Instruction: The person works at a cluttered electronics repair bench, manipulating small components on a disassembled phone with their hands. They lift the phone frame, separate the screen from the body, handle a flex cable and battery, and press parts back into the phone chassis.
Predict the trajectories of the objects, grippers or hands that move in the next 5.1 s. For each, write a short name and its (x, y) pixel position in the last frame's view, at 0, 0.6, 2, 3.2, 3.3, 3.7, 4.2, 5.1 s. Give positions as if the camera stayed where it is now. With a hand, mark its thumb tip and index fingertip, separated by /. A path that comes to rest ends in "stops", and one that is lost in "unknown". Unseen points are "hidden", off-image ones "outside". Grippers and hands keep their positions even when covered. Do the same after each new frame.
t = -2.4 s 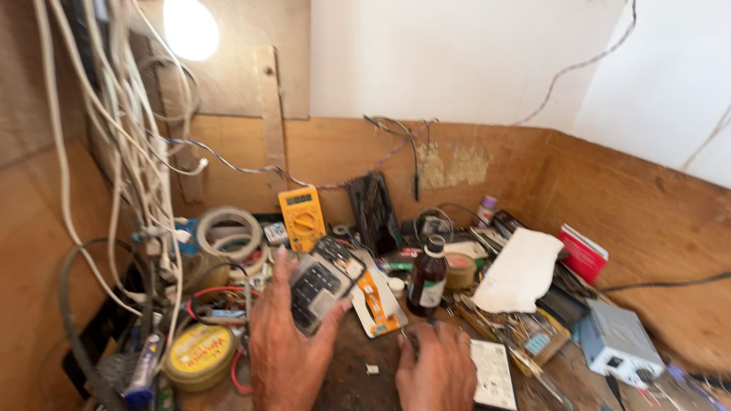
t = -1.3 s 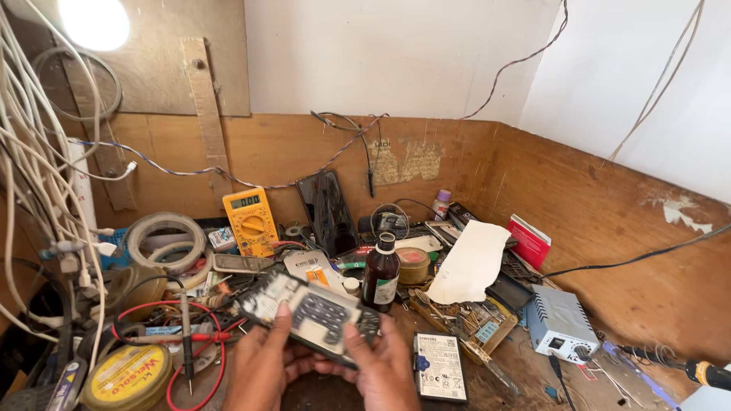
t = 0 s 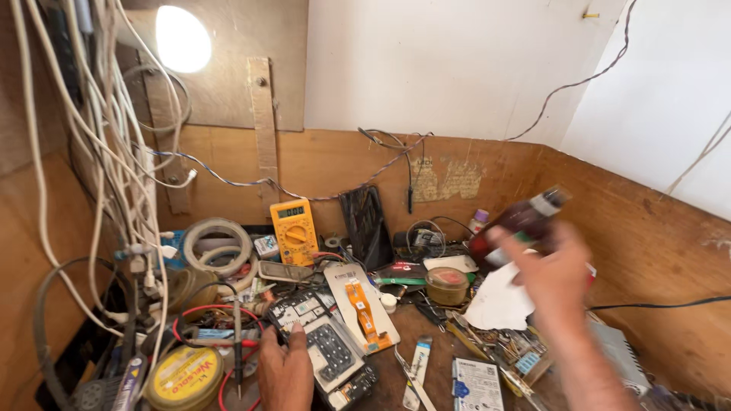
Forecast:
disassembled phone chassis: (323, 348) (323, 347) (317, 341) (321, 339) (321, 338) (326, 336) (288, 339) (299, 287)
phone screen with orange flex cable: (361, 307) (361, 307) (361, 307) (353, 307) (354, 303) (372, 293) (380, 284) (359, 264)
brown bottle: (516, 228) (464, 290) (413, 297) (419, 284) stops
left hand: (297, 327)/(288, 324) (303, 327)/(293, 322) (302, 332)/(293, 324) (290, 314)/(298, 309) (289, 312)/(299, 305) (293, 311)/(304, 309) (284, 305)/(301, 290) (263, 268)/(299, 254)
right hand: (497, 239)/(517, 232) (441, 298)/(461, 282) (395, 309)/(425, 285) (356, 334)/(390, 324) (359, 327)/(385, 317) (418, 291)/(409, 294) (411, 291)/(385, 275) (392, 300)/(393, 264)

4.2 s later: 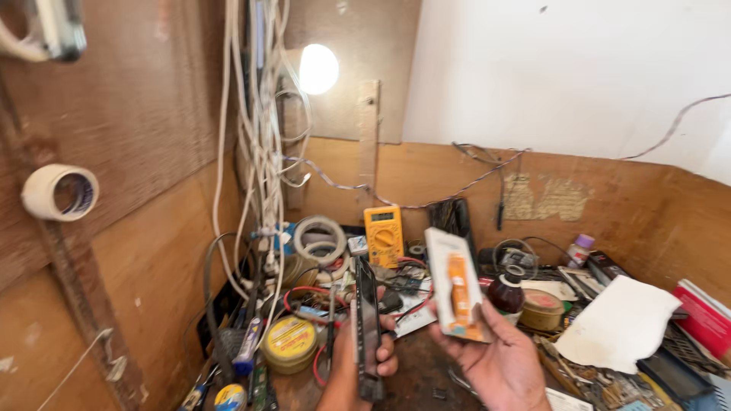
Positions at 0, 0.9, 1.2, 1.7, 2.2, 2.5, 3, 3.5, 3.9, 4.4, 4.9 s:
disassembled phone chassis: (367, 328) (381, 282) (373, 280) (362, 271) (357, 266) (357, 266) (359, 269) (361, 268) (356, 264) (357, 261) (363, 263)
phone screen with orange flex cable: (457, 285) (444, 267) (445, 266) (437, 275) (428, 284) (421, 290) (457, 258) (430, 283) (426, 286) (418, 290) (417, 294)
left hand: (366, 296)/(382, 286) (352, 260)/(383, 253) (345, 257)/(377, 251) (336, 252)/(357, 242) (331, 248)/(360, 235) (327, 249)/(354, 236) (325, 251)/(356, 236) (334, 248)/(361, 241) (337, 246)/(355, 234) (340, 246)/(358, 233) (346, 247)/(364, 230)
right hand: (488, 302)/(463, 284) (468, 308)/(472, 275) (464, 311)/(475, 278) (451, 318)/(469, 279) (438, 327)/(457, 280) (430, 335)/(452, 282) (469, 309)/(482, 277) (436, 327)/(462, 278) (432, 332)/(457, 279) (427, 335)/(452, 280) (424, 336)/(453, 280)

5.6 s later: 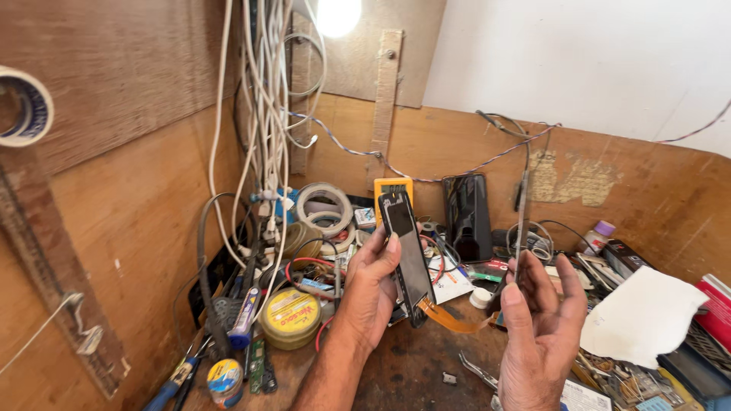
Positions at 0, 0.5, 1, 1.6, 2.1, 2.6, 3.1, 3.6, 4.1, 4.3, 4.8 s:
disassembled phone chassis: (408, 257) (419, 272) (406, 259) (396, 256) (426, 269) (418, 267) stops
phone screen with orange flex cable: (520, 234) (573, 244) (471, 251) (462, 265) (471, 258) (494, 254) (488, 254) (464, 256) (501, 259) (503, 259) (494, 256)
left hand: (396, 238)/(407, 221) (405, 248)/(417, 231) (400, 244)/(396, 217) (394, 237)/(386, 212) (422, 254)/(414, 226) (403, 246)/(410, 229) (406, 250)/(410, 233) (406, 249)/(407, 230) (406, 250)/(416, 235) (390, 247)/(408, 241) (390, 250)/(409, 243)
right hand: (512, 290)/(560, 259) (530, 288)/(580, 265) (458, 300)/(500, 260) (461, 302)/(487, 264) (471, 294)/(484, 263) (483, 291)/(494, 267) (466, 294)/(496, 269) (450, 304)/(479, 266) (494, 285)/(498, 270) (491, 285)/(500, 269) (474, 291)/(496, 269)

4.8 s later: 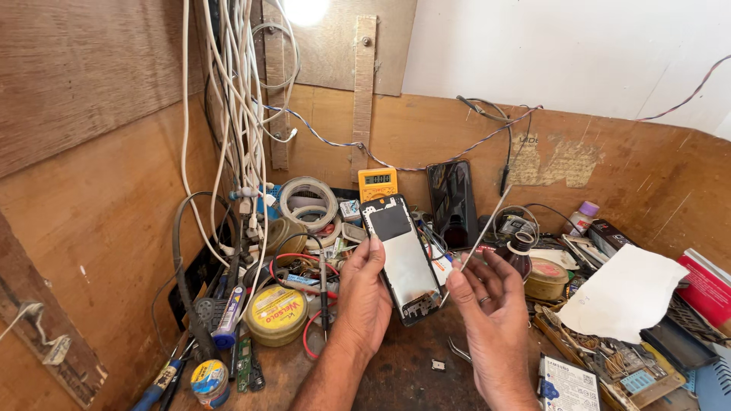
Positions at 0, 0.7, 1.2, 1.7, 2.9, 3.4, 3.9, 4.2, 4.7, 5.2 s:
disassembled phone chassis: (402, 259) (407, 267) (408, 268) (410, 265) (408, 275) (391, 263) (386, 249) (390, 240) (407, 237) (399, 252)
phone screen with orange flex cable: (479, 241) (476, 249) (484, 249) (483, 251) (488, 249) (466, 239) (461, 235) (444, 234) (453, 234) (421, 250)
left hand: (374, 240)/(394, 233) (419, 282)/(416, 236) (446, 310)/(426, 294) (437, 296)/(426, 290) (409, 254)/(420, 254) (382, 260)/(374, 243) (380, 245)/(368, 230) (395, 248)/(376, 227) (415, 254)/(404, 235) (385, 244)/(407, 238)
right hand: (459, 277)/(481, 253) (466, 270)/(477, 266) (475, 268)/(482, 265) (476, 266)/(483, 265) (473, 268)/(486, 262) (439, 287)/(484, 251) (432, 297)/(479, 244) (426, 303)/(476, 242) (433, 298)/(479, 239) (417, 301)/(445, 247)

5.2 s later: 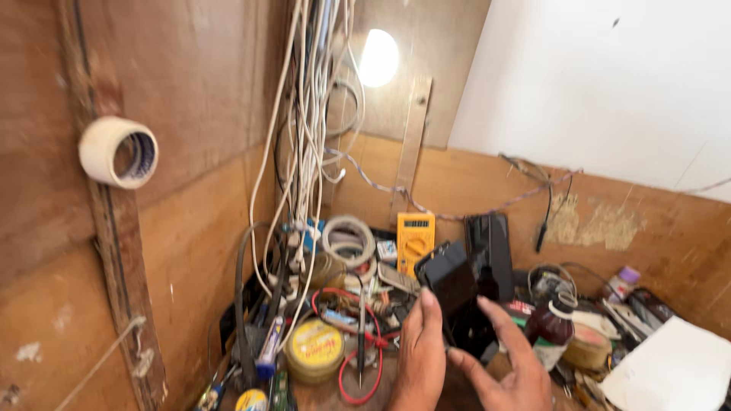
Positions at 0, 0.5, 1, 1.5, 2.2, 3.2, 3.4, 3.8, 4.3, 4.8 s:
disassembled phone chassis: (440, 301) (440, 310) (443, 316) (428, 315) (439, 328) (426, 314) (436, 317) (445, 324) stops
phone screen with orange flex cable: (461, 303) (454, 305) (455, 312) (432, 311) (446, 324) (426, 316) (435, 319) (446, 326) stops
left hand: (427, 292)/(446, 287) (425, 293)/(450, 306) (426, 298)/(447, 305) (416, 295)/(423, 291) (424, 310)/(423, 297) (389, 292)/(419, 286) (396, 296)/(427, 293) (433, 308)/(446, 304) (433, 310)/(450, 303) (428, 314)/(444, 308)
right hand: (454, 356)/(486, 302) (450, 356)/(473, 303) (450, 363)/(464, 308) (509, 333)/(495, 332) (487, 348)/(476, 345) (472, 353)/(472, 341) (459, 362)/(459, 349) (460, 363)/(464, 357) (464, 366)/(471, 362) (463, 369)/(468, 365)

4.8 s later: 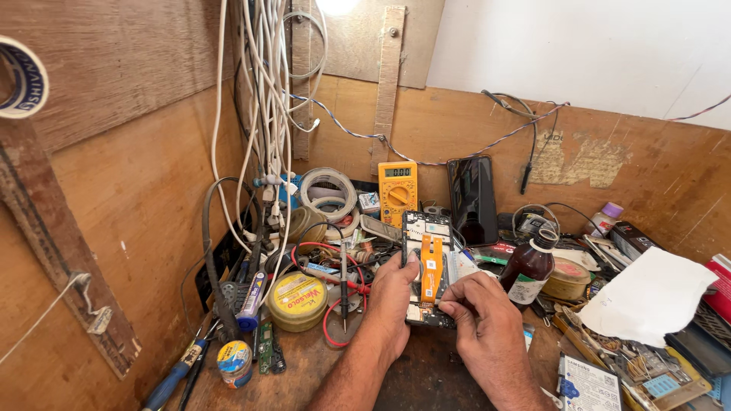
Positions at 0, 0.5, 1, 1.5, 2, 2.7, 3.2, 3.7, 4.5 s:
disassembled phone chassis: (431, 268) (425, 267) (441, 257) (445, 255) (444, 255) (442, 255) (436, 262) stops
phone screen with orange flex cable: (431, 269) (424, 268) (444, 258) (449, 256) (447, 256) (444, 257) (437, 263) stops
left hand: (412, 258)/(428, 251) (412, 253)/(425, 254) (438, 301)/(439, 243) (442, 302)/(436, 239) (442, 299)/(437, 240) (444, 299)/(441, 253) (439, 299)/(435, 261) (438, 295)/(432, 261) (432, 278)/(433, 259)
right hand: (447, 306)/(451, 302) (466, 284)/(458, 285) (472, 280)/(470, 278) (467, 285)/(473, 279) (462, 291)/(473, 280) (455, 292)/(472, 280) (448, 299)/(468, 283) (448, 298)/(465, 281) (450, 292)/(465, 278)

